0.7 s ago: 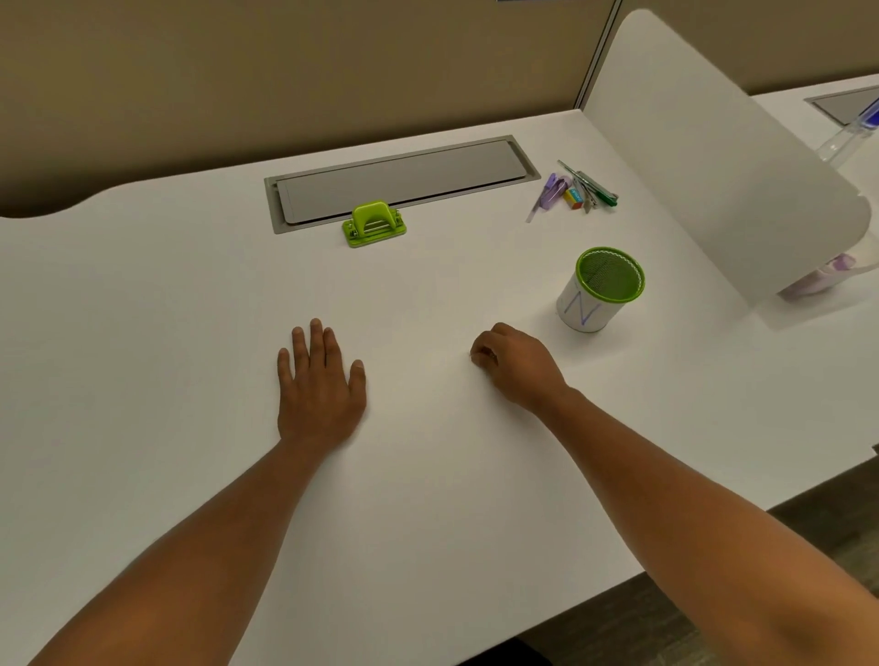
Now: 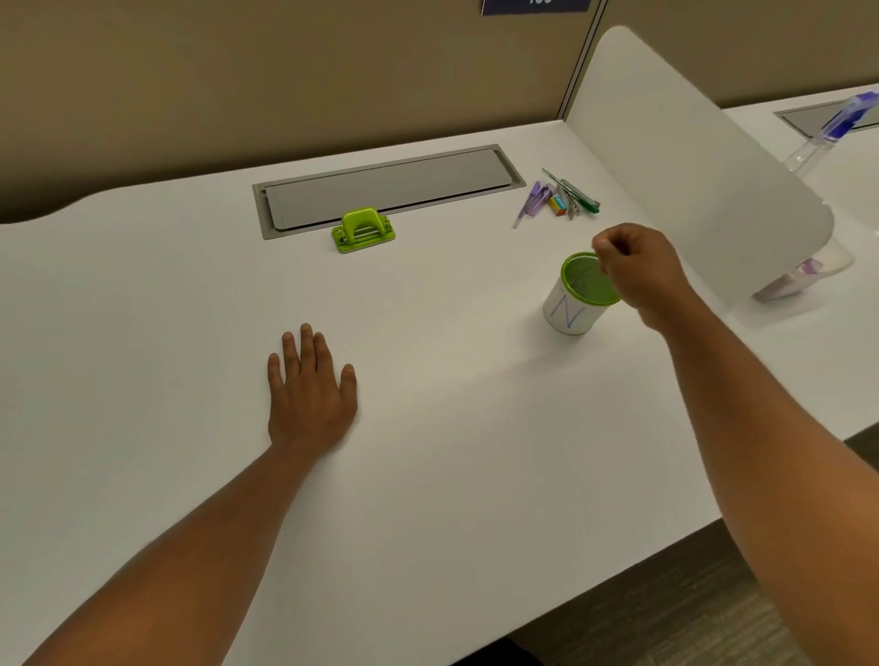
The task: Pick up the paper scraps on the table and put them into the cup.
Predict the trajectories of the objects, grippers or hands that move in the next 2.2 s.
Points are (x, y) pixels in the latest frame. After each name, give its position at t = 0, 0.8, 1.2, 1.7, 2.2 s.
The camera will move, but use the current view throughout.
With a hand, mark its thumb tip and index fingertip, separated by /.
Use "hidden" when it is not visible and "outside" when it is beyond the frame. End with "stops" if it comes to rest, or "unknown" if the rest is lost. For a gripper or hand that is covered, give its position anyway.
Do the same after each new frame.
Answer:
small paper scraps: (608, 249) (594, 265) (589, 268) (559, 270) hidden
right hand: (595, 240)/(587, 249) (598, 271)/(590, 259) (595, 266)/(588, 266) (557, 269)/(547, 264) (604, 261)/(596, 255)

